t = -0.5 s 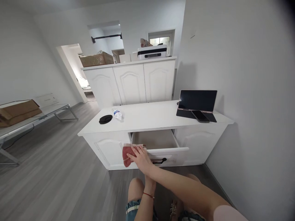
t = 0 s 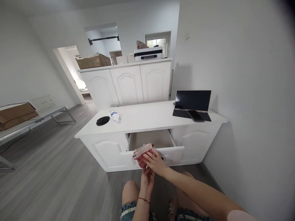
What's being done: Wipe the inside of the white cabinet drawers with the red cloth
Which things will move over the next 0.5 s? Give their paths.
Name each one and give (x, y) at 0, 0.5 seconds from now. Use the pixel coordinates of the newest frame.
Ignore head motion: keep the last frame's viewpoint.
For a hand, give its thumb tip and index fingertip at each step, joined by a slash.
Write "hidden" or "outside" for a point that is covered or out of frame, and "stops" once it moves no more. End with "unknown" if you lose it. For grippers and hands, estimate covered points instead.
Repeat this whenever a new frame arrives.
red cloth: (143, 155) (169, 153)
right hand: (146, 162)/(141, 159) (172, 159)/(167, 155)

